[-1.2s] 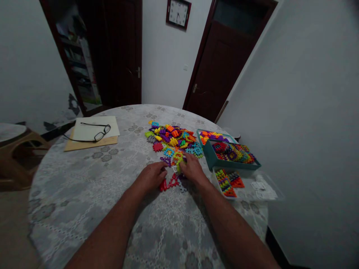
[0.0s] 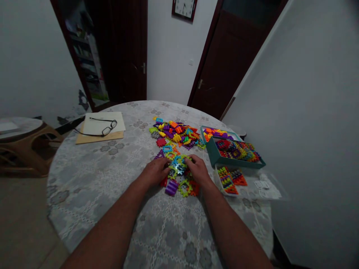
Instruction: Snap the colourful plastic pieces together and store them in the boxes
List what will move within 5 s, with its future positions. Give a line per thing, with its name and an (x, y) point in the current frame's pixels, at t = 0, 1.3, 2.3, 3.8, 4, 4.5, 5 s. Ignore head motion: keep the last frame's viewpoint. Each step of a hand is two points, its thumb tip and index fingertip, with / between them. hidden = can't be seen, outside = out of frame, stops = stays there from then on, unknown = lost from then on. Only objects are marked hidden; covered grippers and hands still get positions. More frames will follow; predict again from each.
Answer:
stack of green and blue square frames: (179, 164) (177, 168) (175, 166) (171, 162) (174, 163) (175, 163) (172, 166)
left hand: (169, 169)/(172, 165) (165, 158)/(166, 157) (172, 163)/(176, 158) (166, 158)/(166, 157) (167, 159)/(166, 158) (171, 167)/(170, 165) (168, 169)/(174, 163)
right hand: (185, 159)/(185, 162) (185, 171)/(184, 164) (181, 164)/(178, 161) (176, 173)/(175, 171) (179, 168)/(177, 166) (185, 162)/(183, 162) (180, 166)/(175, 165)

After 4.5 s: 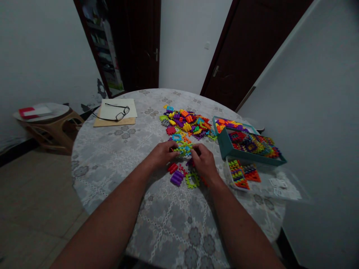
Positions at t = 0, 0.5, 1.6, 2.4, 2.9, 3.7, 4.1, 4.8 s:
stack of green and blue square frames: (183, 150) (180, 153) (187, 151) (184, 154) (183, 153) (184, 150) (235, 134) (247, 142)
left hand: (179, 154)/(178, 152) (176, 156)/(182, 150) (180, 156)/(181, 155) (180, 157)/(185, 153) (178, 156)/(185, 148) (181, 155)/(184, 147) (183, 151)/(184, 146) (183, 155)/(185, 152)
right hand: (193, 151)/(191, 150) (188, 154)/(183, 152) (198, 154)/(196, 149) (190, 157)/(184, 153) (181, 159)/(181, 152) (183, 157)/(183, 151) (236, 135)/(236, 133) (247, 142)/(253, 138)

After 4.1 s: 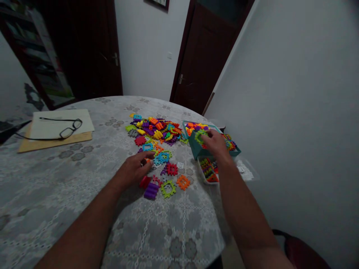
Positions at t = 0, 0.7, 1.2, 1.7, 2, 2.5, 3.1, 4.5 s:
orange square piece: (183, 182) (183, 182) (183, 182) hidden hidden hidden (180, 182) (167, 176)
red square piece: (172, 170) (172, 170) (172, 170) (172, 170) (173, 168) (165, 168) (154, 160) (166, 173)
stack of green and blue square frames: (201, 137) (212, 141) stops
left hand: (154, 162)/(156, 157) (156, 166)/(158, 163) (155, 165)/(157, 162) (155, 167)/(158, 163) (155, 168)/(158, 164) (162, 170)/(164, 172) (152, 161)/(153, 160) (166, 173)/(164, 182)
right hand: (202, 137)/(202, 135) (213, 142)/(216, 138) (215, 141)/(218, 137) (177, 175)/(172, 165) (173, 171)/(171, 164) (171, 173)/(166, 172) (182, 183)/(178, 175) (174, 174)/(169, 170)

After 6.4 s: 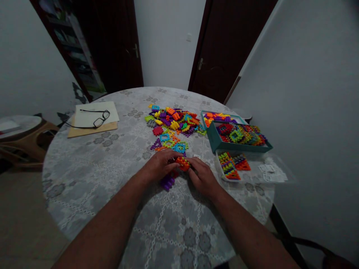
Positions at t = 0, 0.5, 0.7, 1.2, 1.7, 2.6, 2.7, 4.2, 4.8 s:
lime green square frame: (182, 161) (166, 143) (166, 144) (170, 148) (176, 149) (177, 151) (177, 151) hidden hidden
orange square piece: (182, 164) (166, 145) (167, 147) (170, 150) (175, 152) (176, 152) (176, 153) (230, 132) (230, 134)
red square piece: (182, 167) (166, 147) (167, 148) (171, 152) (174, 155) (175, 156) (175, 156) hidden hidden
light blue square frame: (180, 148) (180, 148) (180, 149) (182, 145) (179, 145) (180, 147) (179, 148) (235, 127) hidden
left hand: (180, 165)/(183, 162) (167, 147)/(165, 142) (168, 148)/(166, 143) (171, 153)/(170, 148) (174, 155)/(173, 150) (175, 154)/(175, 149) (175, 155)/(175, 151) (167, 146)/(165, 148) (160, 142)/(160, 145)
right hand: (189, 170)/(181, 160) (188, 161)/(183, 154) (183, 156)/(179, 150) (187, 149)/(184, 149) (184, 153)/(182, 141) (184, 155)/(179, 148) (183, 157)/(179, 150) (231, 132)/(237, 131) (231, 133)/(238, 131)

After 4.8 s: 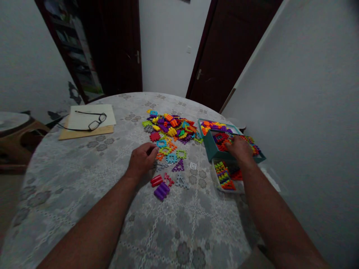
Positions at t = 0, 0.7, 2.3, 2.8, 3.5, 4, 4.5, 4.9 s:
purple ridged block: (162, 191) (162, 191) (153, 187) (199, 128) hidden hidden hidden hidden
red triangle piece: (168, 179) (168, 179) (168, 179) (168, 179) (168, 179) (165, 183) (160, 188) (162, 183)
grey triangle piece: (181, 182) (180, 180) (134, 142) (137, 142) (139, 144) (143, 143) (151, 148) (157, 151)
left hand: (158, 148)/(157, 151) (155, 149)/(156, 151) (139, 144)/(138, 146) (142, 144)/(141, 145) (144, 145)/(144, 146) (149, 147)/(147, 148) (156, 151)/(156, 150) (158, 156)/(157, 157)
right hand: (227, 142)/(233, 141) (182, 185)/(182, 179) (154, 191)/(152, 185) (193, 131)/(195, 133) (186, 145)/(184, 142) (163, 191)/(167, 183) (162, 186)/(165, 181) (163, 189)/(164, 182)

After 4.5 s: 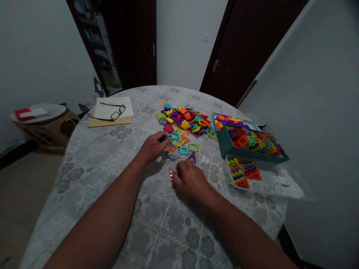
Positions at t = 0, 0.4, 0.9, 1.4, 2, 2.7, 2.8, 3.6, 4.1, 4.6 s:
red triangle piece: (172, 176) (175, 173) (178, 171) (181, 170) (176, 170) stops
grey triangle piece: (165, 138) (171, 141) (172, 169) (176, 170) stops
purple triangle piece: (192, 158) (192, 158) (192, 158) (192, 158) (192, 158) (190, 159) (190, 159) (189, 160) (200, 153) (192, 155)
left hand: (169, 142)/(170, 141) (172, 146)/(171, 147) (171, 171)/(173, 172) (174, 171)/(176, 172) (171, 170)/(173, 171) (172, 172)/(176, 166) (172, 171)/(176, 165) stops
right hand: (174, 175)/(177, 171) (175, 177)/(176, 172) (181, 176)/(178, 169) (183, 173)/(184, 171) (182, 166)/(176, 160) (195, 162)/(195, 159) (193, 162)/(194, 158) (192, 163)/(191, 164) (204, 153)/(202, 144) (195, 156)/(193, 152)

